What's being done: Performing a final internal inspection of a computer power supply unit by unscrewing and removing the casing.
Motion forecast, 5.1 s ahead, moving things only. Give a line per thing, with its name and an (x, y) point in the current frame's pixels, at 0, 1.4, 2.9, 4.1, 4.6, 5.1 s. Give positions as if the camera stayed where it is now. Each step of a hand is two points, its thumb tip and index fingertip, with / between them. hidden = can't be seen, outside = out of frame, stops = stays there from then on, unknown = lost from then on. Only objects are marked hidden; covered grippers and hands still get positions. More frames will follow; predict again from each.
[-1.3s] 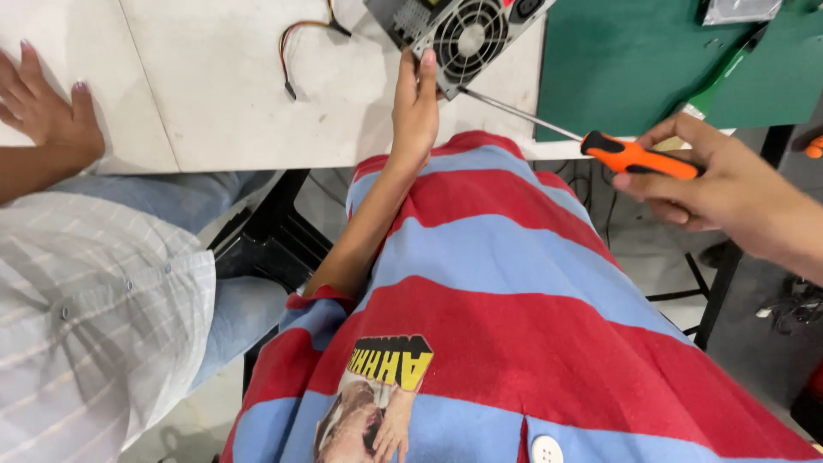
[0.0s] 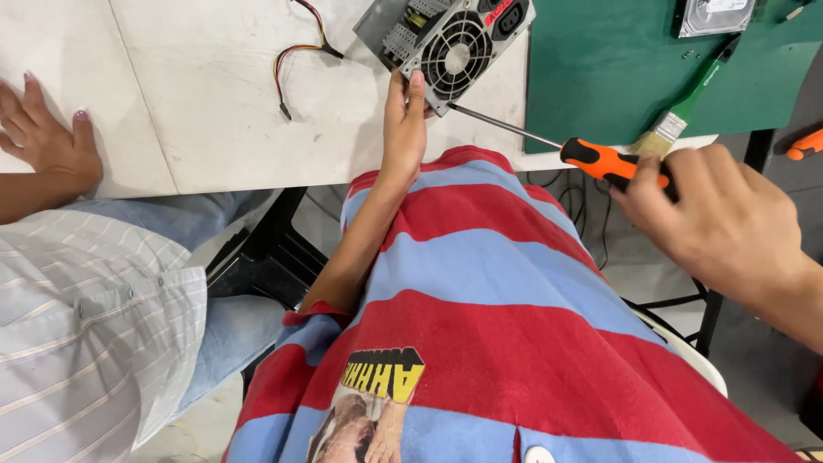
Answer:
orange and black screwdriver: (568, 149) (545, 185) (608, 63) (566, 47) stops
open power supply unit with cables: (444, 45) (441, 34) (462, 56) (468, 52) stops
grey metal power supply cover: hidden hidden outside outside (637, 311) (561, 262)
left hand: (416, 76)/(423, 65) (415, 74)/(397, 60) (460, 133)/(467, 90) (543, 35)/outside (568, 252)/(594, 259) (494, 257)/(523, 254)
right hand: (621, 190)/(657, 173) (570, 209)/(583, 210) (581, 90)/(607, 86) outside (747, 199)/(734, 212) (508, 206)/(509, 204)

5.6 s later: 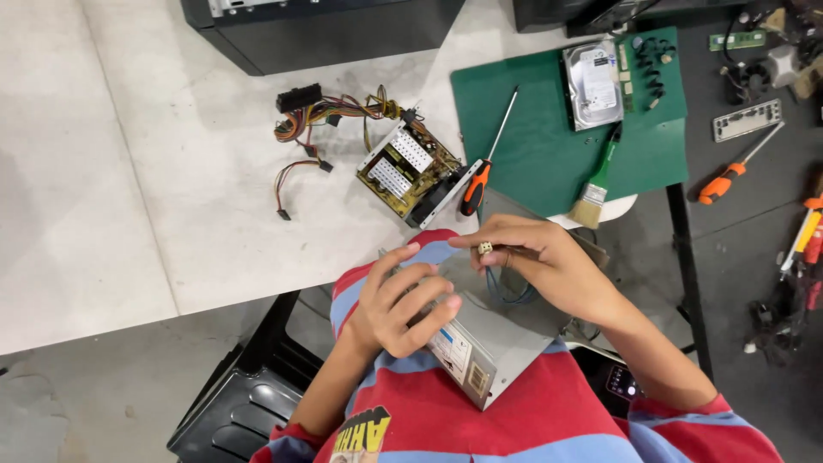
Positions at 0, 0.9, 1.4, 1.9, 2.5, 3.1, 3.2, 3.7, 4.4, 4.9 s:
grey metal power supply cover: (495, 322) (518, 275) (499, 238) (483, 207) (479, 191) (474, 254) (464, 245) (459, 205) (451, 186) (474, 203)
left hand: (443, 311)/(465, 303) (468, 321)/(474, 219) (467, 271)/(446, 175) (430, 270)/(396, 168) (484, 237)/(412, 158) (471, 284)/(422, 229) (463, 273)/(408, 218) (432, 212)/(385, 193) (414, 190)/(389, 192) (415, 192)/(391, 195)
right hand: (481, 253)/(457, 245) (518, 210)/(502, 186) (542, 162)/(521, 134) (619, 144)/(626, 102) (557, 191)/(571, 165) (467, 184)/(470, 159) (448, 177)/(451, 158) (430, 183)/(422, 171) (398, 165)/(406, 162) (436, 179)/(436, 180)

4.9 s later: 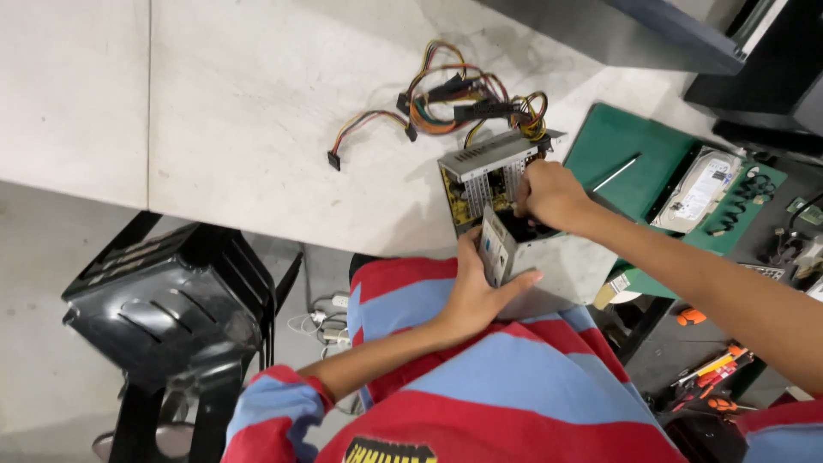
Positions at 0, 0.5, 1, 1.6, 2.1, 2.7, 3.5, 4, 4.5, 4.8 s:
grey metal power supply cover: (550, 268) (541, 276) (540, 281) (537, 278) (535, 259) (540, 265) (569, 249) (583, 245) (585, 252) (581, 247)
left hand: (538, 272)/(486, 226) (519, 287)/(472, 248) (517, 288)/(469, 253) (512, 280)/(472, 248) (501, 267)/(469, 236) (511, 295)/(479, 239) (514, 212)/(526, 207) (550, 280)/(516, 210) (554, 276)/(514, 220) (552, 278)/(511, 224)
right hand: (517, 207)/(516, 208) (509, 214)/(507, 211) (512, 212)/(520, 201) (505, 216)/(504, 208) (497, 325)/(610, 263) (490, 293)/(601, 251) (535, 270)/(604, 243) (521, 289)/(645, 246) (602, 206)/(619, 183) (550, 232)/(559, 232)

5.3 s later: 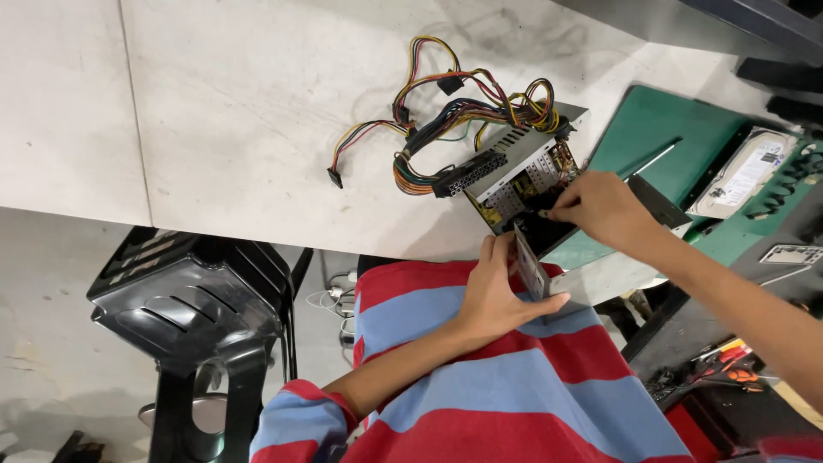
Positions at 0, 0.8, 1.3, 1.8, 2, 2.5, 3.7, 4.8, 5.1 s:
grey metal power supply cover: (602, 264) (574, 278) (569, 278) (569, 285) (583, 281) (596, 264) (600, 255) (632, 220) (643, 222)
left hand: (567, 302)/(520, 239) (541, 308)/(502, 244) (535, 304)/(502, 246) (533, 315)/(506, 245) (544, 313)/(515, 247) (555, 294)/(521, 248) (551, 286)/(522, 245) (589, 290)/(541, 232) (594, 280)/(549, 224)
right hand: (550, 217)/(554, 220) (545, 206)/(549, 200) (539, 206)/(547, 201) (544, 225)/(551, 215) (556, 217)/(563, 218) (561, 199)/(569, 179) (561, 208)/(567, 203) (562, 198)/(557, 203) (534, 206)/(528, 197)

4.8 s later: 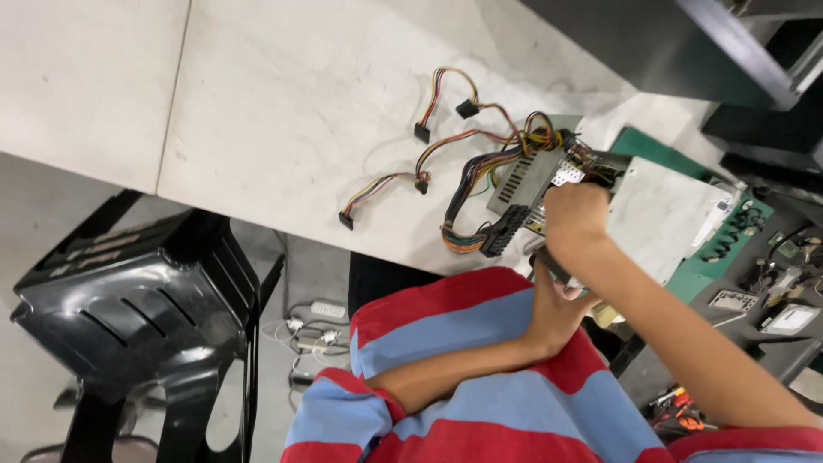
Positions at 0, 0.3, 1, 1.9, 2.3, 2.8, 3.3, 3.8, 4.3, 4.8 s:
open power supply unit with cables: (547, 186) (547, 186) (547, 186) (547, 186) (547, 186) (547, 186) (551, 199) (540, 196) (525, 175) (626, 237)
grey metal power supply cover: (649, 229) (658, 232) (612, 175) (685, 271) (641, 306) (646, 317) (635, 313) (634, 320) (620, 323) (602, 347)
left hand: (612, 290)/(559, 242) (616, 282)/(568, 233) (595, 218)/(570, 225) (645, 322)/(599, 236) (590, 336)/(555, 270) (618, 356)/(591, 275) (563, 209)/(493, 185) (558, 213)/(497, 184) (530, 189)/(501, 135) (682, 233)/(658, 172)
right hand: (572, 218)/(566, 222) (560, 213)/(555, 205) (637, 243)/(626, 218) (632, 363)/(798, 244) (687, 325)/(753, 279) (696, 329)/(666, 304) (679, 329)/(656, 307) (685, 336)/(663, 313) (658, 342)/(643, 319) (595, 391)/(589, 376)

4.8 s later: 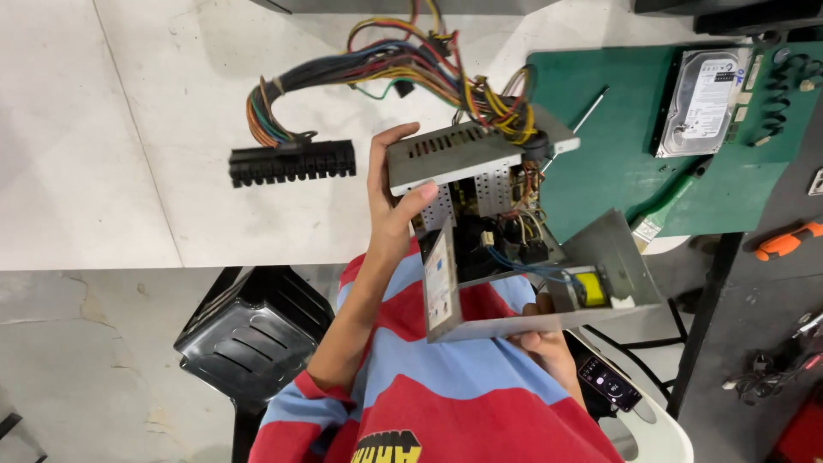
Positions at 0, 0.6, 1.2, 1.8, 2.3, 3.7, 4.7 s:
open power supply unit with cables: (476, 186) (509, 237) (490, 271) (462, 305) (446, 293) (341, 136) (437, 151)
grey metal power supply cover: (540, 293) (544, 378) (522, 424) (534, 354) (524, 359) (532, 266) (531, 254)
left hand: (432, 183)/(415, 132) (476, 269)/(439, 175) (418, 315)/(432, 245) (435, 348)/(416, 229) (436, 315)/(410, 233) (291, 133)/(277, 137) (368, 122)/(371, 141)
right hand: (528, 339)/(541, 325) (525, 418)/(505, 404) (431, 462)/(408, 429) (535, 403)/(510, 366) (577, 373)/(570, 343) (497, 303)/(635, 217) (545, 324)/(574, 172)

